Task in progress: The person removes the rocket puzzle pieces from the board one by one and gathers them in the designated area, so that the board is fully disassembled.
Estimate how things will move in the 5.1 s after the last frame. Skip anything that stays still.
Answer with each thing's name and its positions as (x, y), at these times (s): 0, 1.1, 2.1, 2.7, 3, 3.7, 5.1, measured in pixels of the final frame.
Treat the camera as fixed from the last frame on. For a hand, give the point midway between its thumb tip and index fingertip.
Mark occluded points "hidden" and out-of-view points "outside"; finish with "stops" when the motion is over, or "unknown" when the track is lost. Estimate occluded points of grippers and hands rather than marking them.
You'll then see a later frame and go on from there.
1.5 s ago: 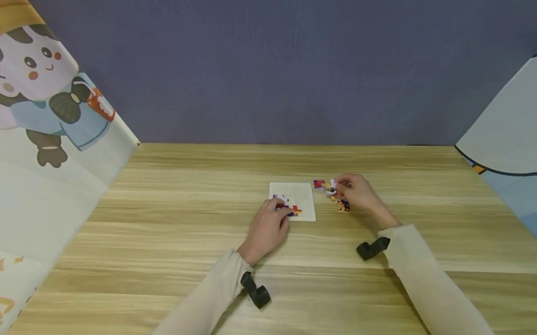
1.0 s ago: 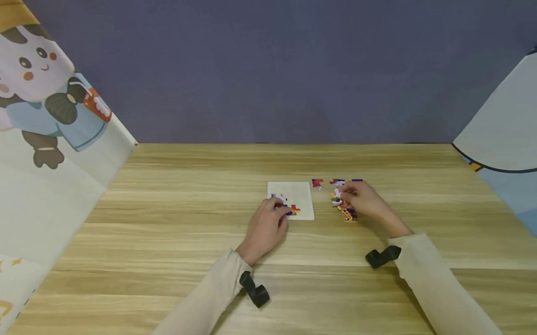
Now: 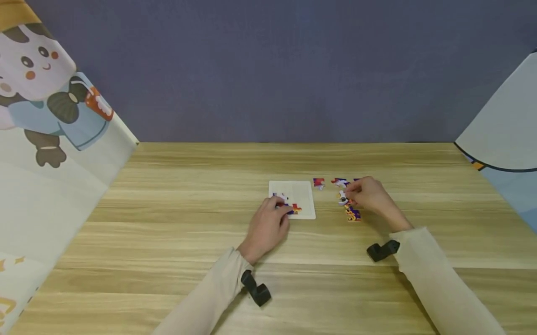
purple and orange corner puzzle piece: (352, 213) (353, 216) (376, 214) (380, 218) stops
right hand: (349, 195) (352, 211) (374, 218) (369, 212) (352, 208) (314, 202) (299, 206)

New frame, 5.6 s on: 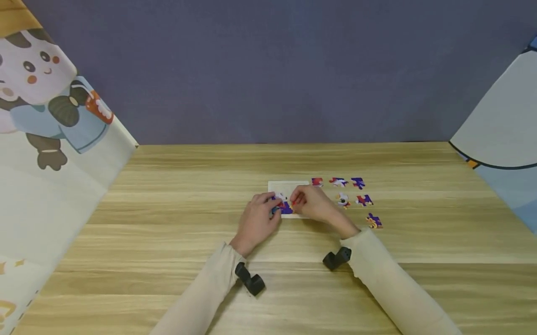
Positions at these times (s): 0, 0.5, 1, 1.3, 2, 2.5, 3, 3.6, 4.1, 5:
purple puzzle piece with red and orange flame: (288, 208) (298, 206) (319, 209) (330, 210) (347, 220) stops
right hand: (296, 207) (307, 203) (327, 205) (339, 207) (355, 217) (355, 217) (352, 221) (347, 217) (324, 210) (295, 201)

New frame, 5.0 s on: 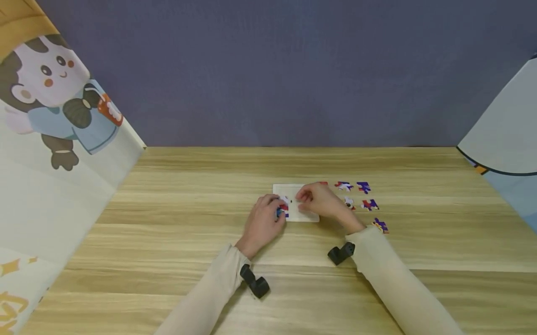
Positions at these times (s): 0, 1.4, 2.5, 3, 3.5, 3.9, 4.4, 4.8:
white puzzle piece with purple edge: (285, 199) (283, 200) (283, 199) (285, 200) (296, 191) (311, 189) (323, 194) (327, 199)
right hand: (300, 204) (289, 202) (289, 196) (290, 195) (301, 187) (317, 184) (328, 190) (332, 195)

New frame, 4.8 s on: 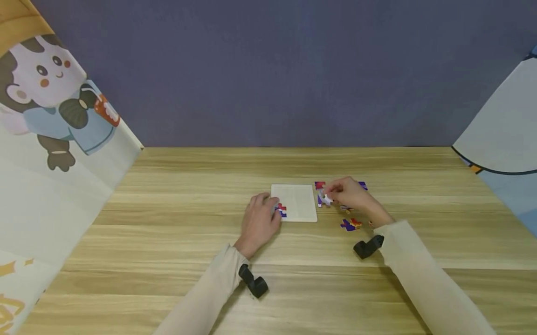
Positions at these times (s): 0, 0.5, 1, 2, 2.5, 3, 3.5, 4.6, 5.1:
right hand: (330, 195) (330, 198) (331, 199) (326, 205) (308, 204) (290, 207) (285, 211) stops

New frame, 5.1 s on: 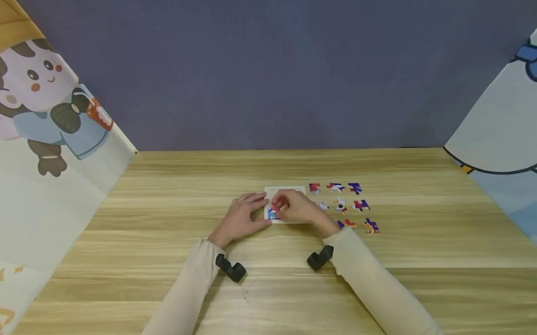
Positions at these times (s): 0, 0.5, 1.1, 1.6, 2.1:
blue and red corner puzzle piece: (274, 213) (274, 213) (279, 214) (297, 215) (316, 219)
right hand: (277, 211) (277, 206) (282, 206) (299, 208) (317, 211)

